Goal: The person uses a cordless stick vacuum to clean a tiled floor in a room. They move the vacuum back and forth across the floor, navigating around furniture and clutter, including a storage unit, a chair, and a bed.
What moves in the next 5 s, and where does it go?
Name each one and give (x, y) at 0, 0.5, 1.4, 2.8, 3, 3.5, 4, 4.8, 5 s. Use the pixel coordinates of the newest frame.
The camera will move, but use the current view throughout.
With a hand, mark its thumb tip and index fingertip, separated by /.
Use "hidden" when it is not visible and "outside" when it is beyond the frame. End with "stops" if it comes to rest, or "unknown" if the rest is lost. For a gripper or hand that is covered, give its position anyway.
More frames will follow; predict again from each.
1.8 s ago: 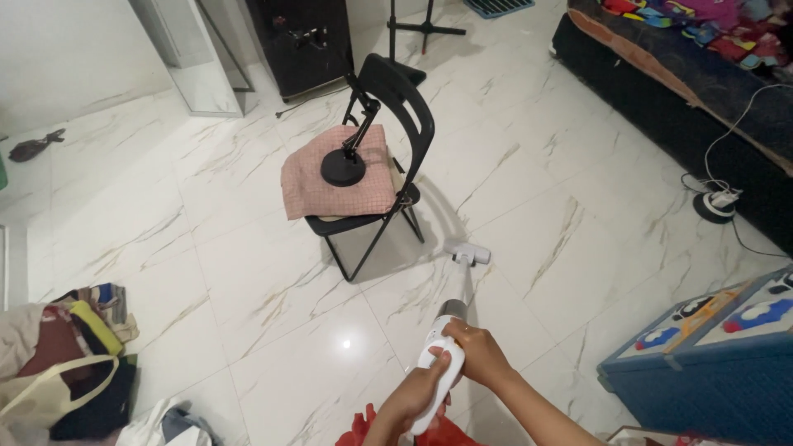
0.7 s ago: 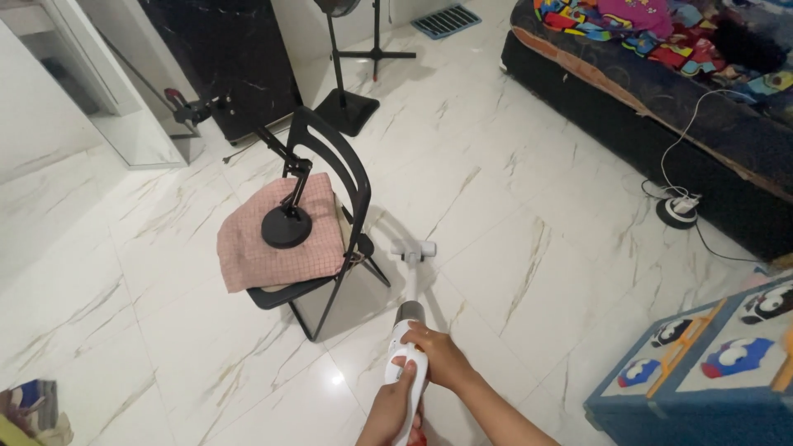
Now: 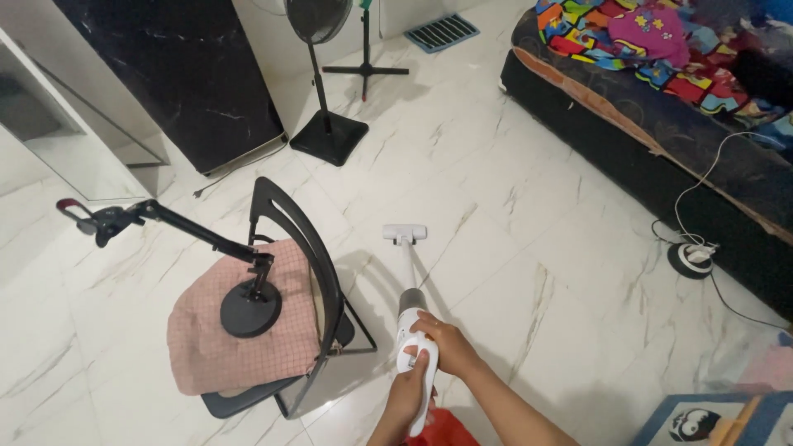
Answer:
white cordless stick vacuum: (413, 313) (433, 203) (439, 184) (432, 265) (453, 229) (479, 173) (475, 218) (405, 429) (392, 419)
left hand: (423, 349)/(438, 395) (445, 223)/(459, 253) (451, 203)/(465, 232) (438, 288)/(442, 328) (462, 248)/(465, 286) (493, 189)/(498, 219) (493, 240)/(501, 273) outside outside
right hand: (408, 352)/(413, 338) (429, 239)/(432, 231) (435, 222)/(439, 213) (419, 295)/(431, 286) (441, 259)/(453, 252) (475, 205)/(482, 196) (474, 254)/(481, 244) outside outside/(395, 440)

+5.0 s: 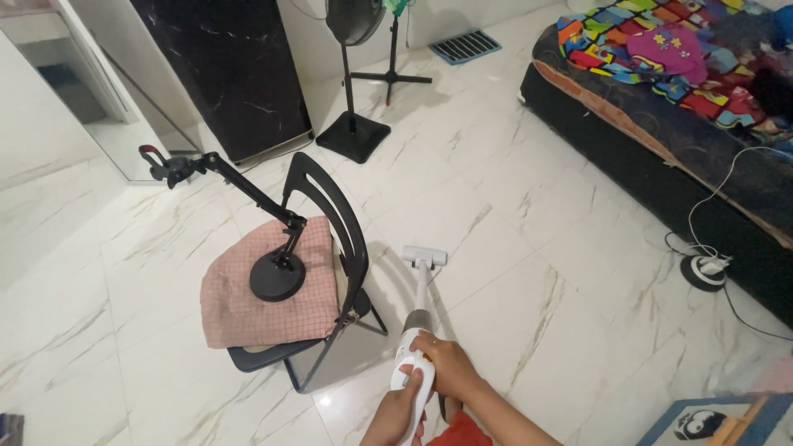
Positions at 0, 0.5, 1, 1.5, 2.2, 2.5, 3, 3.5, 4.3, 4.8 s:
white cordless stick vacuum: (416, 332) (437, 242) (450, 136) (454, 110) (480, 152) (487, 203) (460, 220) (453, 182) (459, 87) (463, 94)
left hand: (419, 365)/(428, 418) (444, 262)/(455, 302) (460, 147)/(469, 170) (462, 117)/(471, 140) (489, 168)/(496, 195) (493, 231)/(489, 253) (458, 238)/(464, 276) (458, 203)/(468, 233) (466, 96)/(474, 114) (470, 106)/(478, 123)
right hand: (402, 369)/(416, 356) (429, 278)/(436, 265) (447, 166)/(452, 162) (450, 135)/(454, 133) (474, 183)/(479, 177) (478, 227)/(487, 224) (442, 251)/(450, 244) (444, 213)/(448, 206) (455, 113)/(457, 109) (459, 123)/(461, 117)

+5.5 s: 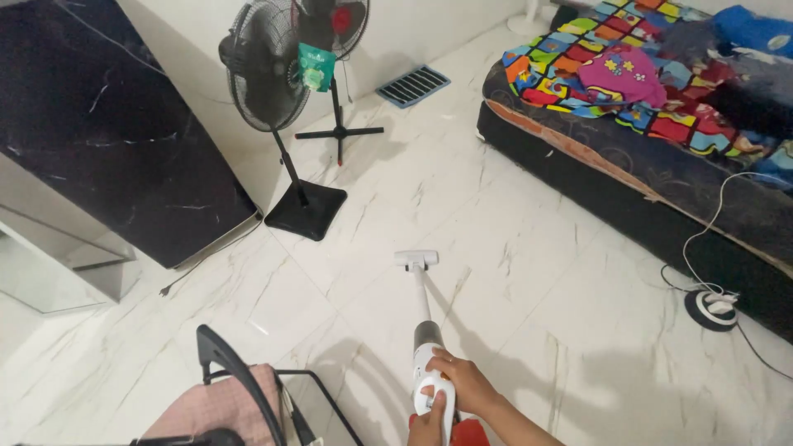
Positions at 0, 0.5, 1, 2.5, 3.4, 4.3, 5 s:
white cordless stick vacuum: (428, 342) (422, 414) (417, 306) (337, 112) (362, 136) (451, 212) (422, 144)
right hand: (423, 393)/(431, 376) outside (412, 352)/(418, 338) (334, 138)/(339, 135) (362, 162)/(364, 157) (450, 232)/(454, 225) (418, 170)/(423, 167)

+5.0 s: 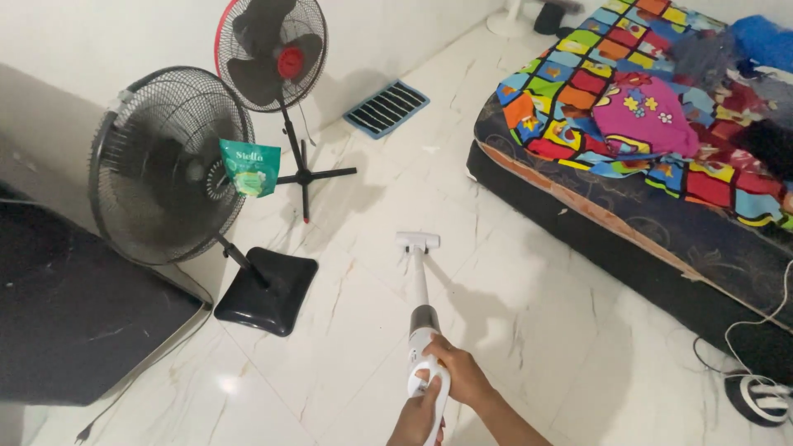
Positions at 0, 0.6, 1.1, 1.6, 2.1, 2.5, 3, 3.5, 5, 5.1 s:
white cordless stick vacuum: (424, 328) (430, 313) (456, 289) (497, 198) (496, 199) (479, 270) (446, 406) (466, 323) (467, 316) (463, 355)
left hand: (436, 375)/(445, 426) (430, 361)/(430, 410) (456, 336)/(449, 355) (502, 223)/(505, 254) (500, 220)/(506, 252) (480, 291)/(490, 343) outside (495, 381)/(496, 398) (475, 365)/(484, 413) (469, 408)/outside
right hand: (421, 373)/(427, 360) (411, 354)/(422, 347) (439, 324)/(450, 320) (487, 228)/(491, 224) (483, 235)/(490, 223) (464, 306)/(470, 281) outside/(448, 403) (458, 365)/(467, 324) (452, 366)/(460, 343) (443, 410)/(454, 381)

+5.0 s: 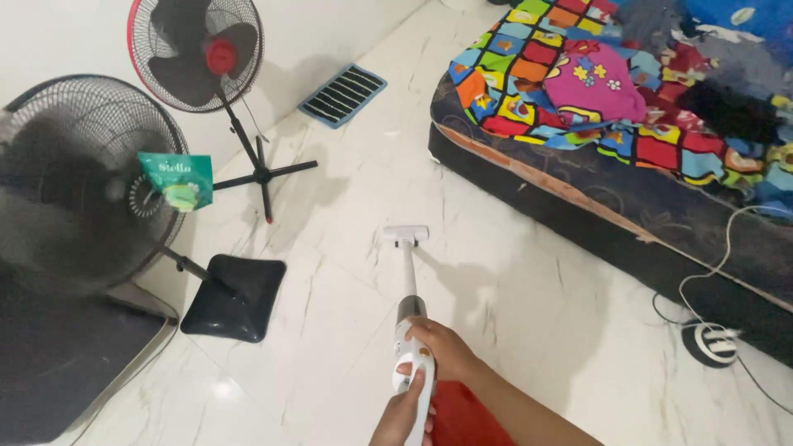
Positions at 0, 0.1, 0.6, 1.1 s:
white cordless stick vacuum: (411, 317) (409, 358) outside (501, 344)
left hand: (422, 367)/(433, 414) (416, 413)/outside outside (480, 387)/(471, 439)
right hand: (399, 371)/(408, 344) (393, 417)/(404, 384) outside (458, 378)/(488, 371)

